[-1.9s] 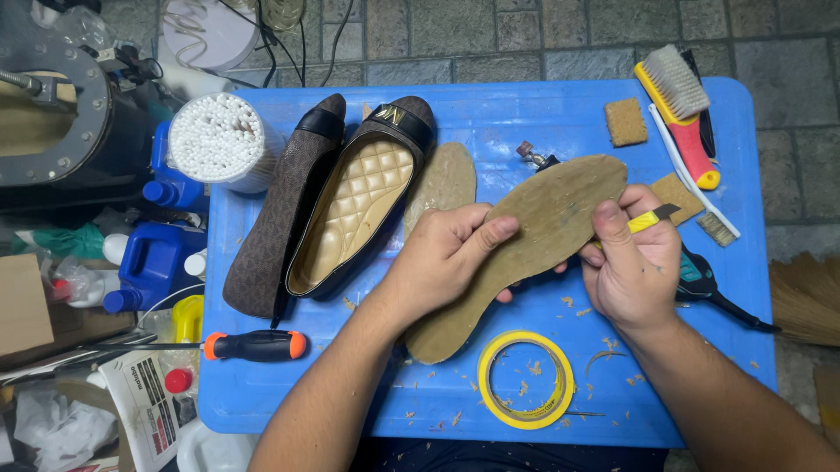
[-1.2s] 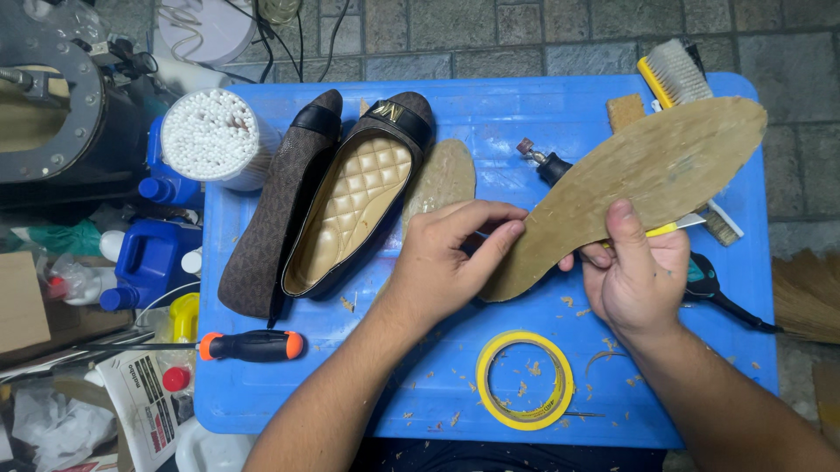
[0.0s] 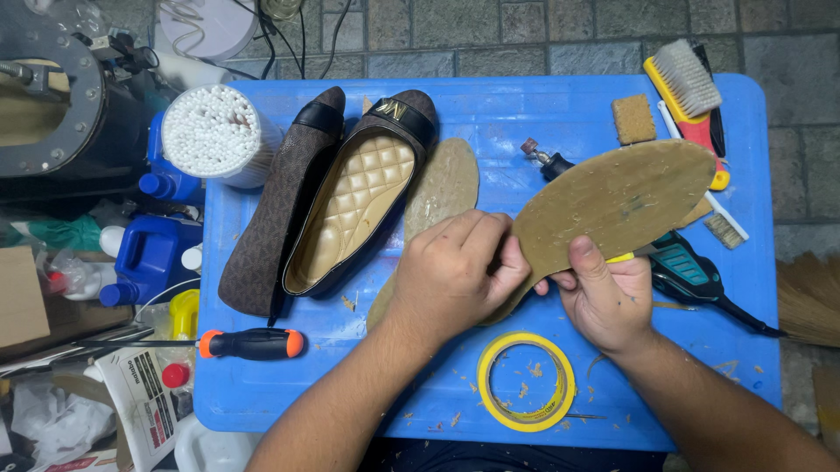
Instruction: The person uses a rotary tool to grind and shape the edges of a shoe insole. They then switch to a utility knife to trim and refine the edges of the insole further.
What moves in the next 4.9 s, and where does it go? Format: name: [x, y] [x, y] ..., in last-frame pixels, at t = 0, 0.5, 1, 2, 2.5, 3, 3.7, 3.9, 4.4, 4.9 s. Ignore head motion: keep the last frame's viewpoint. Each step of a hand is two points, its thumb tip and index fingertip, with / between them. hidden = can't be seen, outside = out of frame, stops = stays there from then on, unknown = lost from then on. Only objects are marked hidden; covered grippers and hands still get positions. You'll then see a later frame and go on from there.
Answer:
tan shoe insole: [588, 220] [584, 218] [574, 222] [519, 210] [520, 220] [523, 213] [520, 216] [522, 216] stops
yellow utility knife: [621, 257] [619, 252] [611, 249] [547, 238] [564, 233] [555, 239] [547, 244] [533, 256] [526, 252] [536, 251]
left hand: [514, 241]/[505, 231] [512, 242]/[502, 232] [507, 232]/[495, 229] [490, 199]/[495, 215] [501, 204]/[499, 222] [494, 196]/[500, 217] [489, 195]/[498, 216] [490, 195]/[496, 216] [491, 193]/[500, 216] [492, 198]/[505, 219]
right hand: [584, 244]/[561, 237] [584, 239]/[561, 236] [579, 239]/[553, 238] [550, 243]/[540, 222] [548, 234]/[557, 216] [539, 241]/[542, 221] [538, 244]/[539, 229] [527, 257]/[527, 242] [521, 263]/[523, 247] [531, 255]/[536, 241]

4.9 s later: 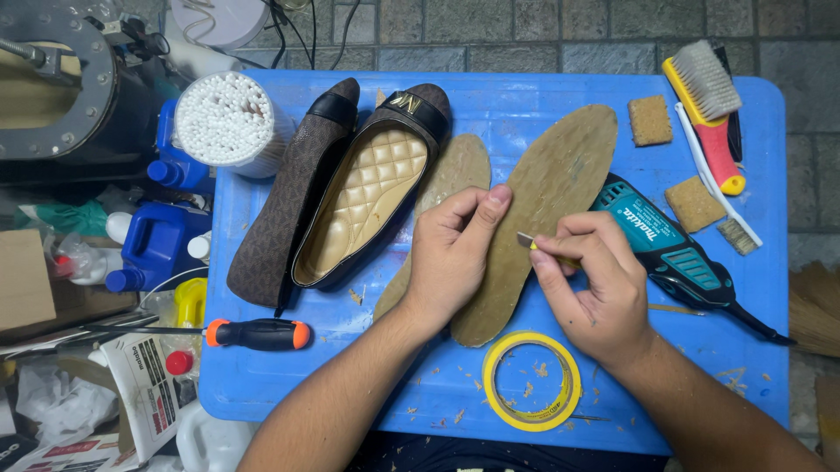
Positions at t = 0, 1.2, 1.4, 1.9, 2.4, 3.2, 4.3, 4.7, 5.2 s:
tan shoe insole: [535, 216] [537, 214] [541, 211] [489, 181] [495, 167] [497, 168] [491, 173] [586, 171] [619, 170]
yellow utility knife: [545, 250] hidden hidden [516, 285] [494, 273] [494, 283] [595, 261] [640, 251] [652, 251]
left hand: [501, 196]/[514, 217] [505, 197]/[513, 216] [506, 198]/[516, 214] [446, 162]/[466, 185] [454, 163]/[471, 188] [458, 162]/[472, 188] [444, 158]/[473, 167] [564, 287]/[550, 247] [562, 275]/[546, 255]
right hand: [539, 254]/[545, 240] [538, 250]/[529, 228] [541, 245]/[534, 225] [494, 307]/[486, 284] [499, 283]/[495, 266] [505, 290]/[492, 282] [529, 276]/[520, 242] [588, 231]/[572, 205] [598, 228]/[599, 209]

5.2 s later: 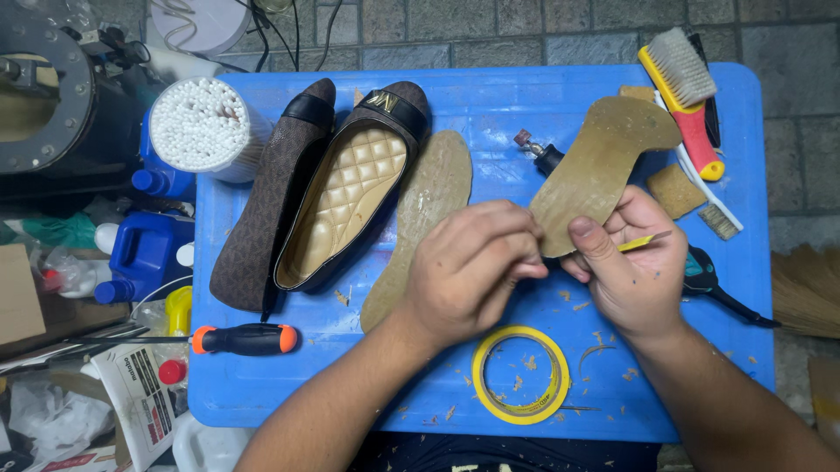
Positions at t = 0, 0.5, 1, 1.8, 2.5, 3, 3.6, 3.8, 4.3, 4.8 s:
tan shoe insole: [598, 163] [586, 165] [586, 165] [478, 182] [506, 207] [480, 272] [475, 286] [473, 293] [470, 306] [469, 306]
yellow utility knife: [635, 243] [632, 240] [633, 234] [549, 292] [575, 262] [578, 273] [564, 280] [559, 282] [560, 282] [567, 273]
left hand: [544, 269]/[528, 250] [530, 279]/[548, 262] [548, 276]/[520, 242] [467, 188]/[521, 172] [485, 201]/[509, 225] [488, 195]/[491, 170] [480, 197]/[471, 189] [463, 187]/[458, 196] [493, 204]/[487, 196] [494, 197]/[487, 195]
right hand: [582, 221]/[583, 202] [584, 227]/[574, 211] [588, 227]/[573, 198] [500, 305]/[503, 282] [528, 271]/[534, 220] [533, 265]/[522, 239] [520, 274]/[509, 250] [515, 279]/[507, 251] [519, 278]/[509, 266] [531, 263]/[525, 259]

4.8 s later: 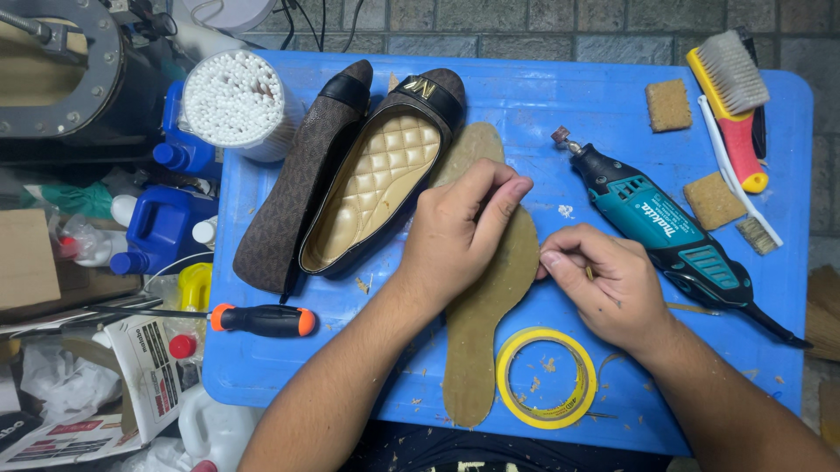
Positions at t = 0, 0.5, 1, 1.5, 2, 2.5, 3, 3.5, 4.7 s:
tan shoe insole: [486, 299] [481, 296] [498, 252] [504, 254] [493, 266] [471, 270] stops
yellow utility knife: [589, 271] [587, 270] [643, 248] [593, 261] [592, 240] [558, 227] [552, 237] [550, 227] [525, 229]
left hand: [524, 188]/[515, 187] [504, 168]/[515, 191] [495, 167]/[510, 137] [496, 186]/[520, 138] [466, 285]/[474, 244] [401, 299]/[394, 259] [406, 343]/[387, 313] [466, 348]/[430, 282] [466, 347]/[435, 287]
right hand: [553, 259]/[546, 255] [539, 259]/[539, 251] [589, 228]/[590, 213] [548, 248]/[535, 225] [569, 247]/[600, 191] [555, 243]/[553, 225] [539, 240]/[543, 224] [537, 221]/[558, 226] [514, 229]/[532, 234]

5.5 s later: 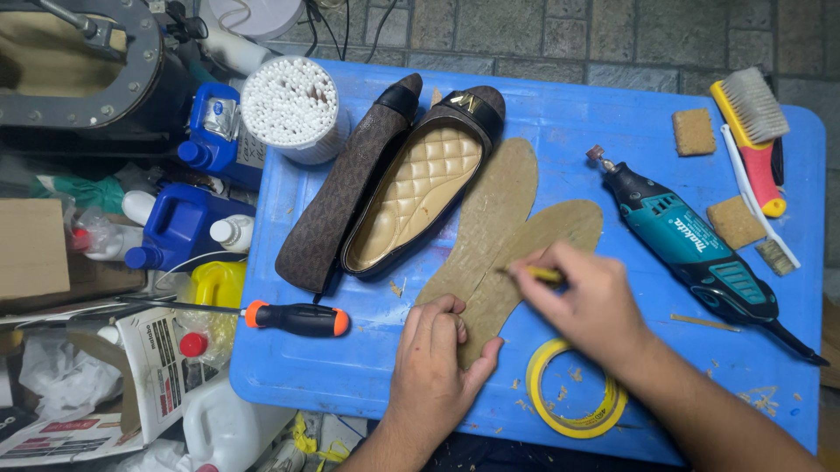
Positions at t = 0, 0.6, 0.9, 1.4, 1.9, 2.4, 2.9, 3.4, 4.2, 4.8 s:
tan shoe insole: [517, 273] [516, 276] [517, 277] [516, 275] [516, 274] [513, 273] [516, 270] [521, 273] [543, 244] [540, 246]
yellow utility knife: [541, 273] [525, 284] [565, 246] [579, 264] [607, 241] [603, 224] [586, 221] [507, 310] [544, 278] [503, 327]
left hand: [497, 347]/[462, 324] [494, 347]/[462, 327] [497, 348]/[462, 332] [496, 349]/[462, 330] [495, 350]/[462, 330] [496, 349]/[464, 336] [497, 349]/[470, 330] [494, 346]/[464, 325] [481, 352]/[450, 299] [484, 334]/[458, 295]
right hand: [521, 277]/[532, 270] [512, 288]/[527, 285] [545, 241]/[565, 245] [558, 264]/[579, 264] [587, 233]/[606, 234] [587, 219]/[606, 223] [571, 217]/[589, 220] [508, 313]/[529, 314] [531, 279]/[549, 277] [494, 325]/[514, 322]

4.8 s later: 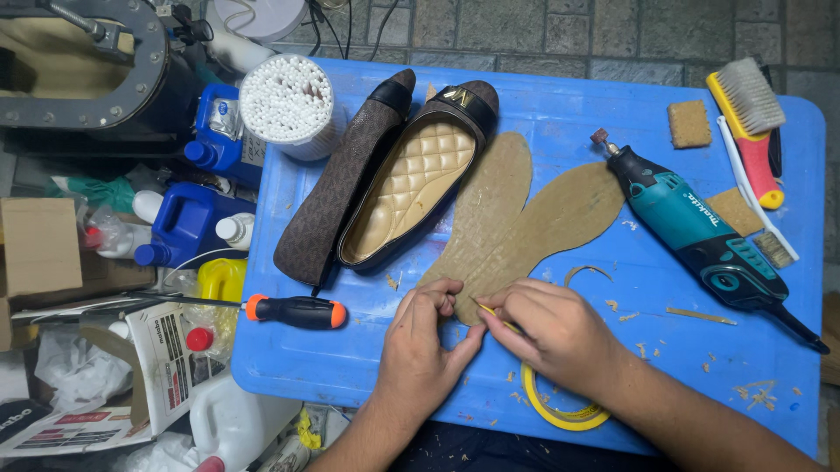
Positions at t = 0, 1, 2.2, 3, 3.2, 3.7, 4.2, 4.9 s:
tan shoe insole: [535, 236] [533, 236] [535, 232] [521, 322] stops
tan shoe insole: [482, 220] [482, 220] [482, 220] [508, 221] [510, 254] [536, 243] [530, 232] [533, 239]
yellow utility knife: [499, 317] [521, 294] [661, 197] [631, 203] [642, 203] [620, 219] [572, 249] [567, 245]
left hand: [482, 325]/[455, 286] [483, 329]/[453, 294] [510, 293]/[510, 250] [506, 261]/[457, 166] [523, 272]/[506, 211] [528, 235]/[552, 203] [510, 192]/[550, 201] [513, 193]/[554, 195]
right hand: [490, 315]/[510, 312] [503, 313]/[524, 311] [643, 189]/[667, 189] [610, 208]/[617, 193] [622, 206]/[635, 190] [606, 213]/[635, 222] [561, 238]/[584, 242] [554, 237]/[579, 240]

